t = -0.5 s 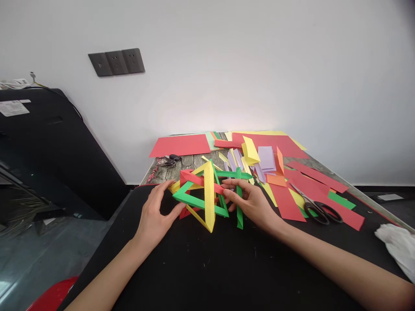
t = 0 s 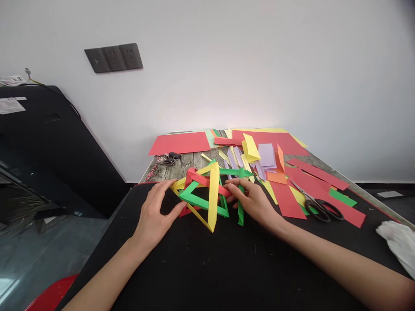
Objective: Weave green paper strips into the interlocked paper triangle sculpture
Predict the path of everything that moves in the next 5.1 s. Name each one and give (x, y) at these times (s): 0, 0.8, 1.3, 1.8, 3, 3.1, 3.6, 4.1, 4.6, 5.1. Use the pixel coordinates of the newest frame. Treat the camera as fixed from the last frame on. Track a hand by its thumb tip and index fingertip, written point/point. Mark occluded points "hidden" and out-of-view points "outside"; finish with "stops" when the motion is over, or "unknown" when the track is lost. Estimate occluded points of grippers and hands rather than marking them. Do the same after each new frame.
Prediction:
interlocked paper triangle sculpture: (202, 194) (204, 197) (203, 197) (202, 194) (200, 190) (200, 189) (198, 183) (192, 180) (200, 194) (205, 205)
folded green paper strip: (241, 197) (252, 197) (245, 216) (249, 216) (241, 191) (247, 201) (246, 225) (231, 210) (250, 234) (242, 195)
left hand: (182, 200)/(176, 180) (185, 203)/(182, 183) (185, 202)/(178, 182) (183, 198)/(175, 177) (182, 192)/(177, 170) (184, 190)/(178, 168) (185, 184)/(179, 167) (180, 179)/(172, 163) (186, 190)/(180, 167) (185, 214)/(187, 179)
right hand: (227, 183)/(225, 185) (251, 205)/(245, 205) (258, 232)/(245, 214) (263, 229)/(258, 227) (249, 205)/(246, 208) (257, 213)/(253, 215) (254, 230)/(244, 223) (232, 215)/(230, 214) (259, 226)/(246, 223) (251, 211)/(250, 215)

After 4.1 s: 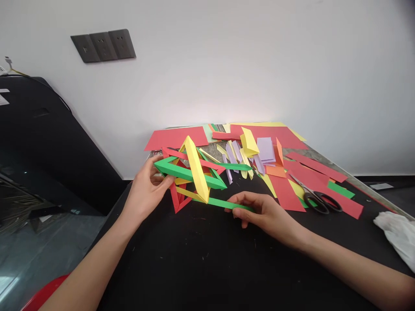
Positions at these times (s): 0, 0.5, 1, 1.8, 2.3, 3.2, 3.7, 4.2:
interlocked paper triangle sculpture: (189, 175) (198, 189) (203, 200) (199, 206) (195, 210) (197, 199) (202, 199) (203, 197)
folded green paper strip: (230, 205) (250, 229) (241, 189) (251, 196) (238, 206) (253, 188) (257, 180) (255, 180)
left hand: (176, 175)/(168, 158) (183, 185)/(176, 162) (182, 210)/(184, 173) (178, 214)/(167, 182) (176, 217)/(173, 195) (175, 208)/(174, 189) (179, 205)/(175, 186) (177, 203)/(174, 185)
right hand: (230, 210)/(228, 209) (258, 221)/(246, 218) (250, 205)/(249, 210) (233, 226)/(248, 218) (230, 223)/(244, 220) (229, 219)/(249, 212) (231, 211)/(252, 208) (232, 209)/(251, 207)

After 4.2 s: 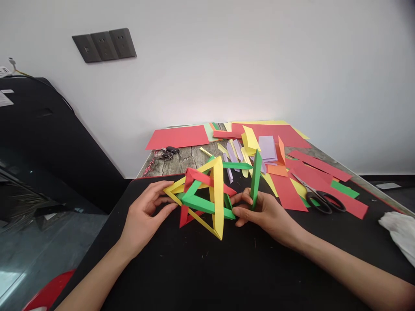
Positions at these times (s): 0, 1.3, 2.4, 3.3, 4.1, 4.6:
folded green paper strip: (255, 179) (243, 192) (264, 175) (254, 185) (250, 194) (240, 196)
left hand: (177, 202)/(173, 184) (176, 203)/(176, 187) (170, 197)/(170, 187) (178, 200)/(178, 191) (186, 178)/(180, 172) (182, 181)/(180, 175)
right hand: (231, 208)/(251, 206) (233, 224)/(246, 216) (234, 199)/(256, 204) (231, 207)/(253, 208) (228, 218)/(251, 219) (228, 227)/(243, 221)

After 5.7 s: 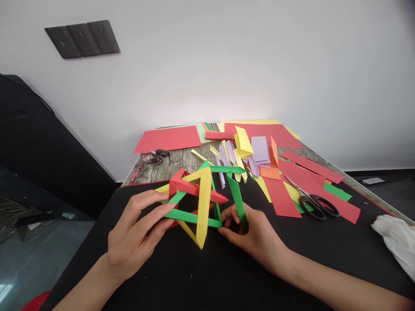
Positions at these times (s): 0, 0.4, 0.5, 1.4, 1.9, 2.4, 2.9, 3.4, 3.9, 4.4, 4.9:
folded green paper strip: (237, 200) (241, 197) (243, 194) (241, 190) (240, 190) (231, 200) (229, 200) (233, 198) (238, 193) stops
left hand: (167, 215)/(174, 205) (165, 214)/(169, 203) (165, 214)/(169, 202) (154, 222)/(168, 210) (159, 220)/(170, 207) (156, 224)/(170, 213) (157, 225)/(174, 213) (158, 224)/(177, 215) (158, 222)/(176, 216) (158, 224)/(176, 219) (156, 222)/(174, 214)
right hand: (223, 228)/(239, 224) (220, 225)/(238, 223) (220, 223)/(240, 220) (218, 214)/(240, 218) (218, 216)/(242, 217) (224, 225)/(234, 225) (224, 223)/(237, 225) (222, 226)/(232, 222) (222, 225)/(230, 220) (222, 225)/(235, 221) (222, 224)/(241, 222)

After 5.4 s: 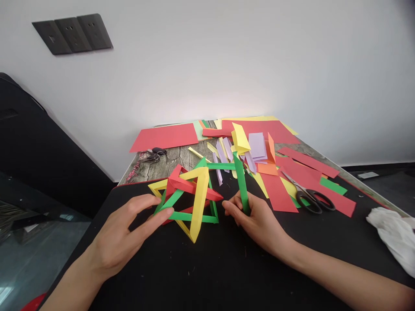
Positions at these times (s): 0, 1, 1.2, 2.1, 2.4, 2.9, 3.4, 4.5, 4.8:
interlocked paper triangle sculpture: (189, 197) (182, 186) (176, 179) (174, 226) (183, 235) (187, 217) (166, 190) (178, 212) (179, 210)
folded green paper strip: (242, 183) (251, 175) (268, 153) hidden (245, 77) (225, 98) (240, 104) (244, 182) (233, 186)
left hand: (149, 215)/(170, 209) (147, 201)/(156, 193) (142, 196)/(141, 183) (123, 207)/(136, 179) (135, 218)/(143, 204) (146, 203)/(152, 194) (137, 184)/(136, 170) (172, 244)/(171, 226) (168, 238)/(171, 225)
right hand: (223, 201)/(243, 213) (220, 207)/(248, 208) (219, 200)/(256, 199) (201, 149)/(296, 128) (201, 155)/(251, 153) (193, 157)/(234, 151) (199, 170)/(243, 163) (218, 204)/(242, 211) (222, 200)/(240, 215)

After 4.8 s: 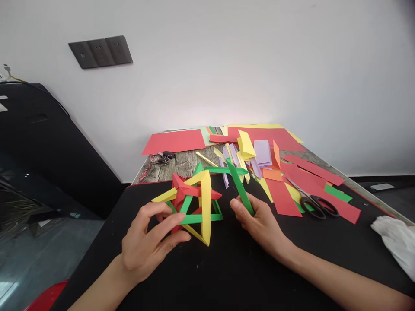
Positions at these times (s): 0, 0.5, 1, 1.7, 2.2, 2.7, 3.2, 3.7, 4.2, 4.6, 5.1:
folded green paper strip: (239, 187) (244, 184) (233, 208) (221, 204) (235, 182) (238, 189) (243, 228) (245, 224) (236, 221) (234, 219) (234, 233)
left hand: (183, 227)/(186, 216) (163, 218)/(166, 198) (170, 172)/(180, 166) (172, 173)/(181, 174) (159, 178)/(169, 167) (177, 222)/(185, 216) (168, 212)/(176, 207) (166, 213)/(176, 206) (167, 216)/(174, 209) (169, 221)/(176, 211) (171, 223)/(176, 217)
right hand: (230, 198)/(246, 213) (229, 200)/(244, 207) (203, 238)/(224, 229) (202, 235)/(224, 232) (237, 194)/(240, 204) (250, 188)/(246, 209) (255, 224)/(248, 225) (251, 211)/(249, 213) (247, 214)/(245, 211) (248, 220)/(251, 217) (244, 214)/(243, 219)

